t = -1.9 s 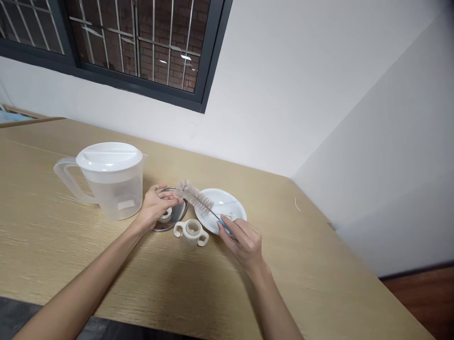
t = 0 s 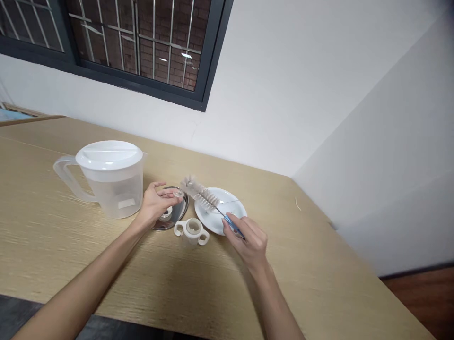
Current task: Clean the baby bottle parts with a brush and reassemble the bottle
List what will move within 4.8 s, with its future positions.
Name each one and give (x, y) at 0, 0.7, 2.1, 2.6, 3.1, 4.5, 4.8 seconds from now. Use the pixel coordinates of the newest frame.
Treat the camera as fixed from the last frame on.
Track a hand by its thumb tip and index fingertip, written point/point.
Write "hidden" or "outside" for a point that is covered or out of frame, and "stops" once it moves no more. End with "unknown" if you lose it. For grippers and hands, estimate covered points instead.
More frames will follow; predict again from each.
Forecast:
bottle brush with blue handle: (214, 205) (207, 206) (211, 206) (220, 201) (224, 200) (221, 204) (216, 205)
left hand: (182, 199)/(166, 183) (180, 200)/(167, 181) (179, 199)/(167, 180) (181, 198)/(172, 180) (185, 199)/(176, 180) (184, 199)/(170, 179) (183, 199)/(169, 180)
right hand: (228, 224)/(227, 216) (224, 225)/(222, 218) (226, 224)/(225, 218) (232, 219)/(233, 211) (234, 217)/(234, 211) (232, 220)/(232, 214) (230, 222)/(230, 216)

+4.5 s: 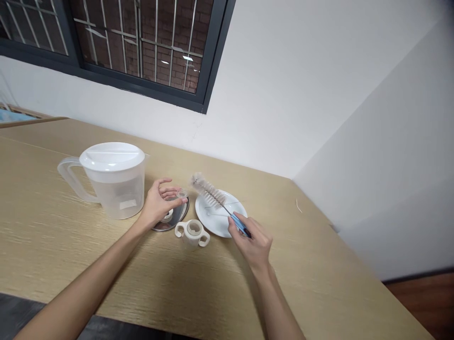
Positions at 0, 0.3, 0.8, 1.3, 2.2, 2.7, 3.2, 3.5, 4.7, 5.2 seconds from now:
bottle brush with blue handle: (222, 205) (217, 206) (213, 208) (211, 207) (215, 206) (214, 207) (215, 207) (209, 209) stops
right hand: (233, 221)/(233, 215) (231, 224)/(231, 217) (228, 226)/(227, 220) (227, 226)/(226, 219) (230, 225)/(229, 218) (229, 225)/(229, 217) (229, 225)/(228, 218) (226, 227)/(224, 221) stops

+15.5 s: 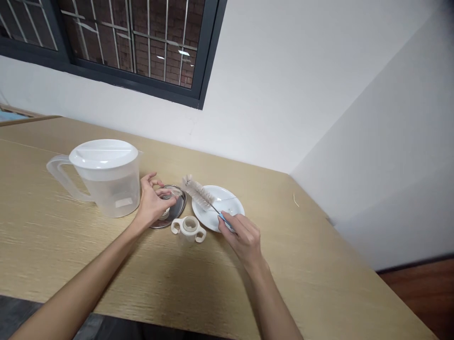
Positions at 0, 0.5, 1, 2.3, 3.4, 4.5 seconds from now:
bottle brush with blue handle: (209, 203) (210, 203) (205, 204) (227, 196) (228, 195) (262, 204)
left hand: (177, 197)/(157, 176) (175, 196)/(155, 175) (177, 197)/(157, 176) (176, 196)/(159, 171) (165, 212)/(165, 194) (173, 193)/(164, 204)
right hand: (225, 220)/(221, 216) (225, 221)/(222, 216) (224, 222)/(220, 218) (235, 212)/(237, 208) (236, 210)/(237, 209) (274, 209)/(266, 214)

